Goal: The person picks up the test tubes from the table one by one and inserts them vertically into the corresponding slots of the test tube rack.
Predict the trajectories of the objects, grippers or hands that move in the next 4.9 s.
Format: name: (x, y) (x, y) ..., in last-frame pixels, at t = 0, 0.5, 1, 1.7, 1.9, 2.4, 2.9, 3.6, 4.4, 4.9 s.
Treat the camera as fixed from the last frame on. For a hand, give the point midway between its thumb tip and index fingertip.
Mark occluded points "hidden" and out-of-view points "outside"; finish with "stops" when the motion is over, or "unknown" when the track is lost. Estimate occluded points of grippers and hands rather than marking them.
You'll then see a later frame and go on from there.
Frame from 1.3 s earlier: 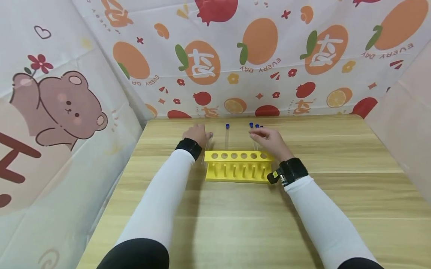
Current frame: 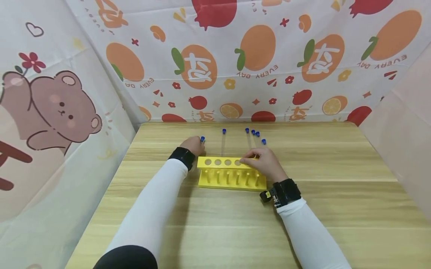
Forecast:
clear test tube with blue cap: (200, 148) (196, 149) (198, 143) (195, 135) (199, 137) (198, 137) (197, 136) (197, 133) (200, 137) (199, 137)
left hand: (190, 147) (187, 142) (187, 139) (188, 139) (192, 142) (194, 142) (194, 145) (192, 145) (195, 148) (196, 147)
right hand: (231, 161) (231, 160) (233, 159) (240, 159) (242, 159) (242, 160) (243, 160) (241, 159) (242, 163) (243, 163)

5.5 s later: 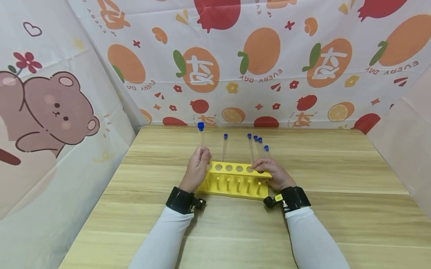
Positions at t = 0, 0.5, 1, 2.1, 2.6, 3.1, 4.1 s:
clear test tube with blue cap: (202, 143) (205, 142) (203, 143) (200, 140) (193, 140) (199, 143) (204, 147)

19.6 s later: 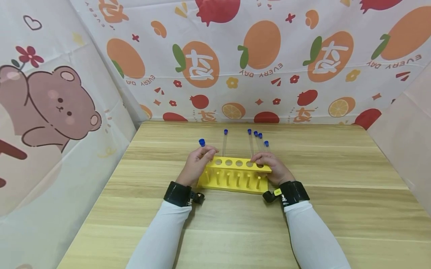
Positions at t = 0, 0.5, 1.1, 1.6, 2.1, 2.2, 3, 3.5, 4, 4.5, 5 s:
left hand: (204, 151) (202, 153) (204, 157) (205, 157) (204, 154) (203, 154) (200, 162) (197, 163) stops
right hand: (243, 162) (244, 162) (244, 162) (243, 162) (243, 163) (243, 163) (243, 162) (245, 156) (267, 142) (256, 149) (252, 154)

